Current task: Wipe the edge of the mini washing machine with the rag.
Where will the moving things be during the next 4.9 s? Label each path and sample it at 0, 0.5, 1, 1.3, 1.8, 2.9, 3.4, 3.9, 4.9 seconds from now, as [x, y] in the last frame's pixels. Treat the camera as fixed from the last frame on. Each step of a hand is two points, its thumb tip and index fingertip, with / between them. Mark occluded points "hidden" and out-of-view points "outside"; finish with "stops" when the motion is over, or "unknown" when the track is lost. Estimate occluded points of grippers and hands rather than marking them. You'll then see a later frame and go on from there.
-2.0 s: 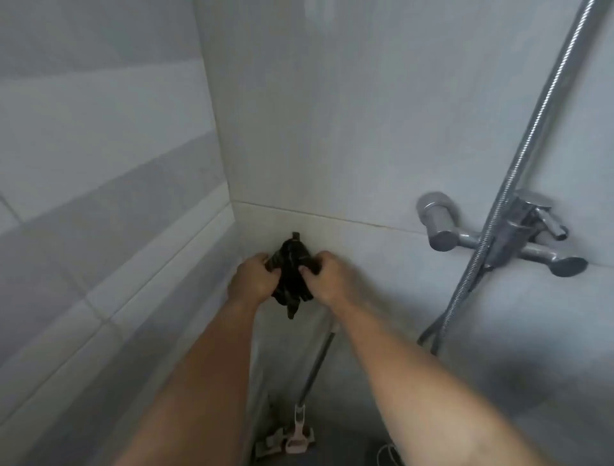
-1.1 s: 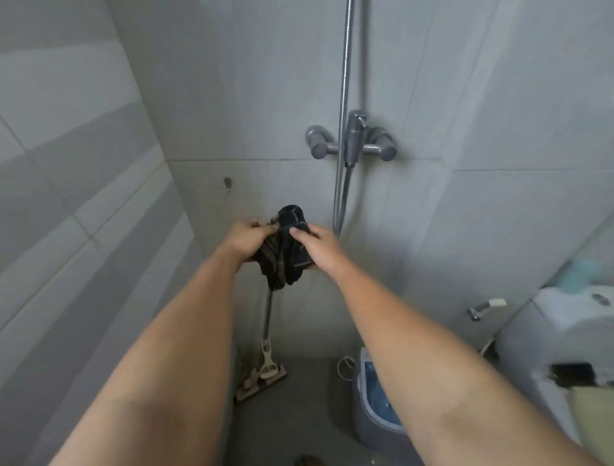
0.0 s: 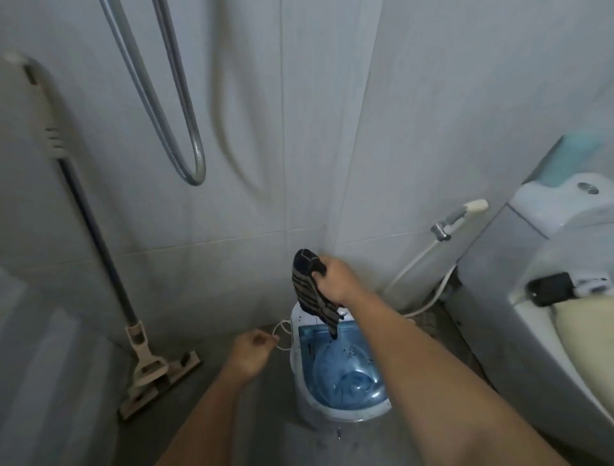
dark striped rag: [311, 286] [293, 311] [300, 309] [296, 316] [333, 307] [355, 302] [357, 309] [385, 321] [391, 390]
left hand: [279, 341]/[276, 348] [289, 351]/[296, 348] [290, 357]/[294, 350] stops
right hand: [315, 276]/[312, 270] [295, 322]/[288, 307] [302, 322]/[297, 308] [301, 326]/[296, 315] [330, 294]/[321, 285] [359, 311]/[354, 302] [363, 319]/[357, 310] [389, 326]/[385, 317] [389, 405]/[392, 390]

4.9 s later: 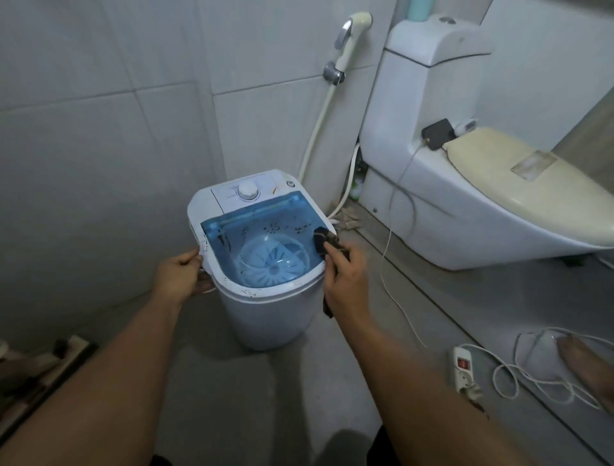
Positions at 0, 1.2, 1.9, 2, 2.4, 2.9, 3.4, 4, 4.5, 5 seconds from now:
dark striped rag: [326, 243] [199, 260] [190, 219] [209, 217] [295, 196] [268, 200] [214, 226] [313, 223] [231, 262] [291, 220]
right hand: [329, 258]/[328, 244] [211, 266]/[202, 258] [211, 226]/[201, 218] [231, 229]/[220, 223] [309, 204]/[303, 199] [279, 210]/[272, 207] [230, 239]/[219, 229] [319, 236]/[314, 226] [244, 282]/[233, 265] [299, 230]/[294, 221]

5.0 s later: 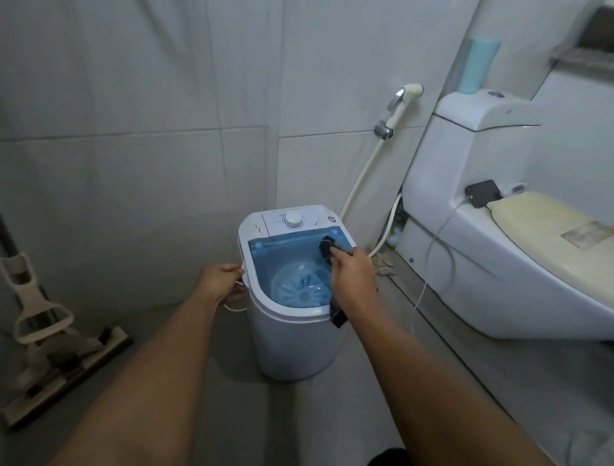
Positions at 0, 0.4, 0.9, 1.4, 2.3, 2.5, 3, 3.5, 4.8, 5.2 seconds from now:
dark striped rag: [329, 251] [245, 229] [316, 209] [310, 212] [319, 215] [331, 216] [350, 241] [350, 282] [266, 207] [308, 211]
right hand: [335, 261]/[332, 252] [260, 240]/[250, 232] [285, 207]/[281, 195] [318, 223]/[312, 221] [329, 227]/[321, 224] [342, 228]/[334, 222] [355, 246]/[348, 241] [352, 299]/[352, 283] [276, 222]/[270, 214] [315, 213]/[309, 210]

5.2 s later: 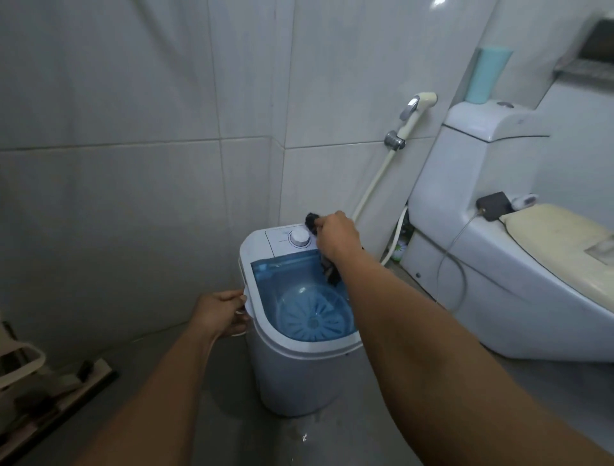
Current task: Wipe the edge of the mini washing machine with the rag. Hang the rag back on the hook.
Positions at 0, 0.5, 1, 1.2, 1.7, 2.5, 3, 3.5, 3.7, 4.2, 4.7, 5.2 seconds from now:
dark striped rag: [315, 227] [330, 226] [359, 264] [376, 291] [371, 317] outside hidden hidden hidden hidden hidden hidden
left hand: [246, 297]/[249, 291] [248, 295]/[249, 292] [247, 297]/[249, 292] [247, 298]/[250, 294] [244, 298]/[246, 292] outside unknown
right hand: [323, 229]/[316, 225] [337, 235]/[331, 232] [356, 241]/[362, 246] [379, 267]/[369, 264] [368, 341]/[370, 318] outside unknown

